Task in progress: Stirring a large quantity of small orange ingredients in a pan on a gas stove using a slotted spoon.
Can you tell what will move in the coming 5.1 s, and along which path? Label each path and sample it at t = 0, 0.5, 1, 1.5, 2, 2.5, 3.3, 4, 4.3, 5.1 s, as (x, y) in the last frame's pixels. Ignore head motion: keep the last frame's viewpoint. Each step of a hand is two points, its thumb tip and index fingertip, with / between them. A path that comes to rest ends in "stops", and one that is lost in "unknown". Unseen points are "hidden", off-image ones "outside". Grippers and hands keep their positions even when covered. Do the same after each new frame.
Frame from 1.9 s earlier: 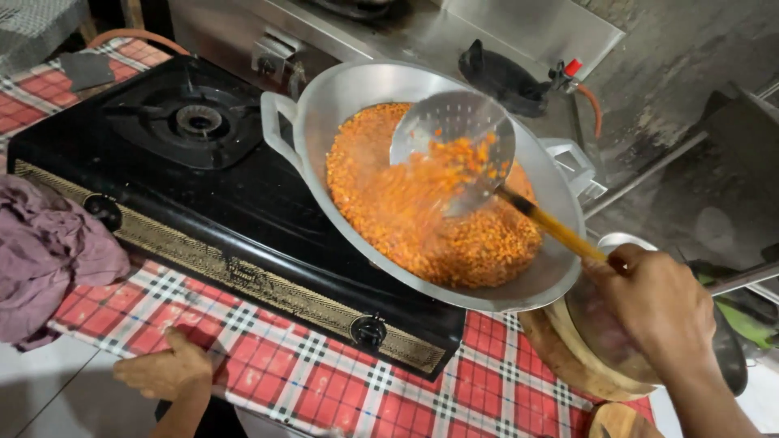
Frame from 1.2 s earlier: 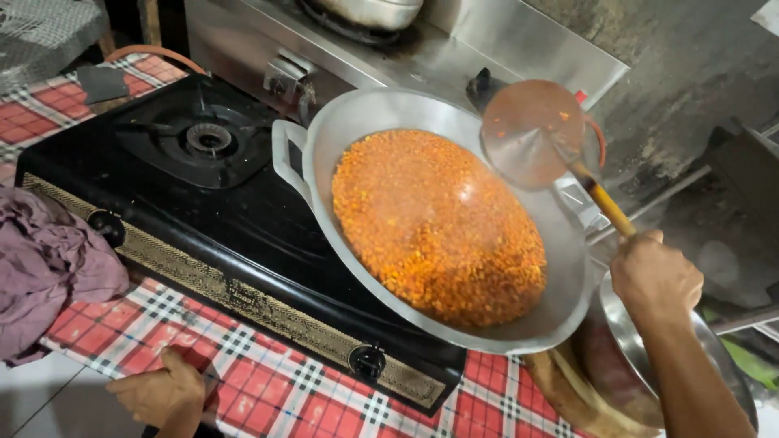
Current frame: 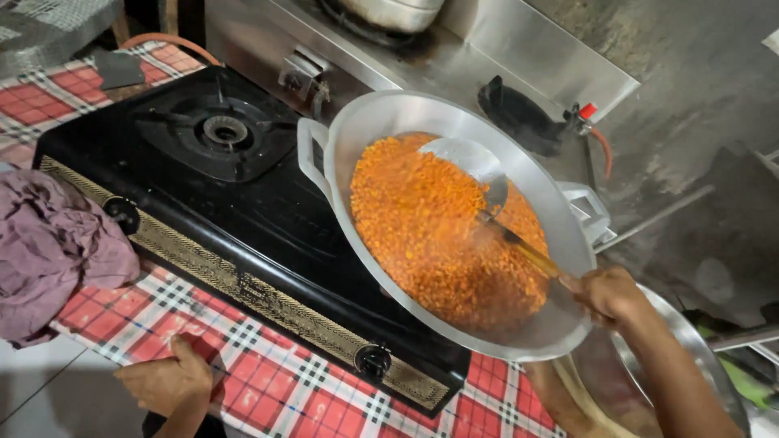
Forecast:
slotted metal spoon with yellow wooden handle: (489, 220) (578, 187) (582, 216) (525, 255) (510, 253) (512, 235) (513, 257) (558, 252) (536, 293) (505, 258)
right hand: (557, 277)/(585, 299) (655, 287)/(669, 312) (641, 294)/(650, 307) (572, 297)/(593, 316) (569, 293)/(599, 318) (603, 313)/(615, 332) (602, 359)/(627, 379) (615, 319)/(635, 353) (595, 329)/(611, 367) (583, 311)/(614, 340)

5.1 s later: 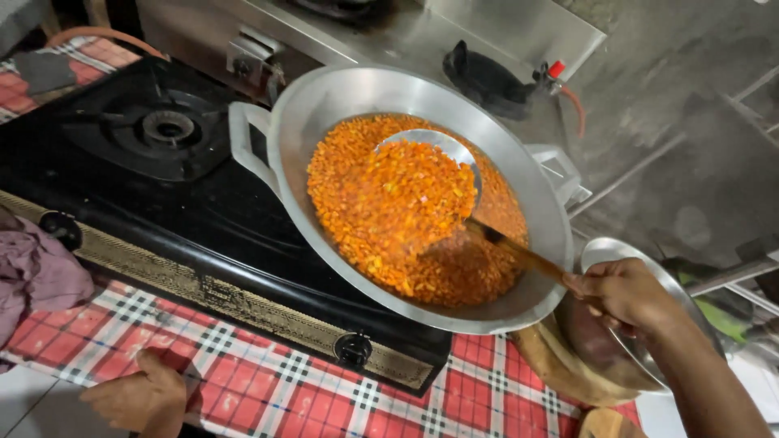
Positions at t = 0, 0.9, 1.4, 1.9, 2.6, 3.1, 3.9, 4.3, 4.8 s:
slotted metal spoon with yellow wooden handle: (477, 227) (492, 166) (489, 207) (464, 247) (444, 167) (536, 157) (516, 238) (506, 267) (479, 264)
right hand: (558, 273)/(590, 298) (577, 235)/(590, 254) (563, 270)/(585, 298) (552, 291)/(564, 314) (525, 232)/(543, 249) (615, 256)/(627, 259) (607, 299)/(615, 298) (578, 305)/(602, 308) (564, 311)/(572, 317)

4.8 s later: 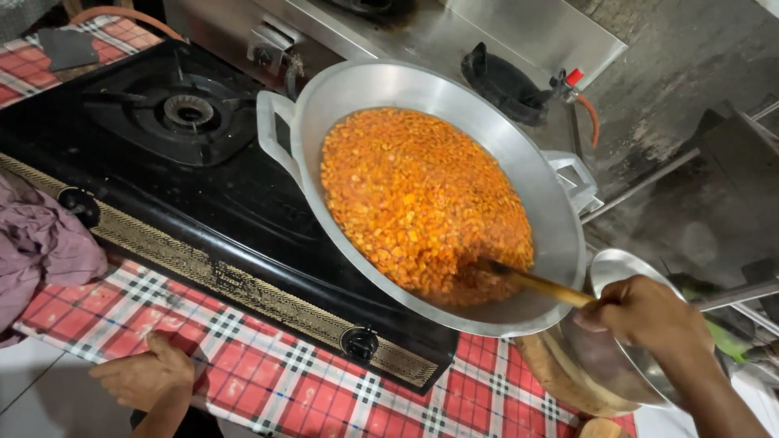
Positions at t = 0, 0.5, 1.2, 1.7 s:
slotted metal spoon with yellow wooden handle: (495, 268) (496, 207) (537, 113) (558, 195)
right hand: (580, 320)/(587, 326) (581, 248)/(597, 248) (642, 181)/(669, 184) (666, 276)/(691, 286)

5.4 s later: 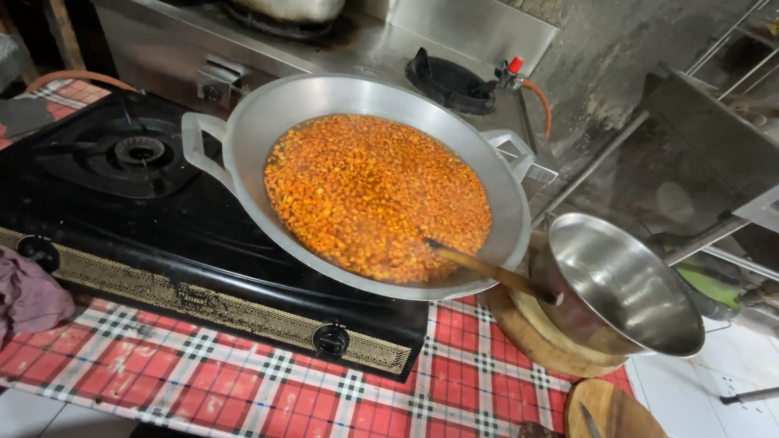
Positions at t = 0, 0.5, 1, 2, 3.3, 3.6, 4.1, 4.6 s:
slotted metal spoon with yellow wooden handle: (448, 252) (448, 252) (448, 252) (438, 235) (460, 147) (462, 123) (418, 122) (393, 192)

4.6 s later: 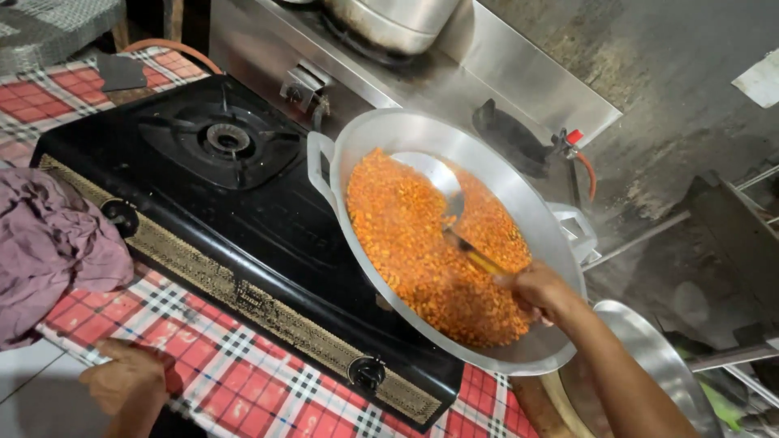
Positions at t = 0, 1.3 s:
slotted metal spoon with yellow wooden handle: (458, 240) (547, 230)
right hand: (493, 278)/(521, 303) (609, 310)/(631, 335)

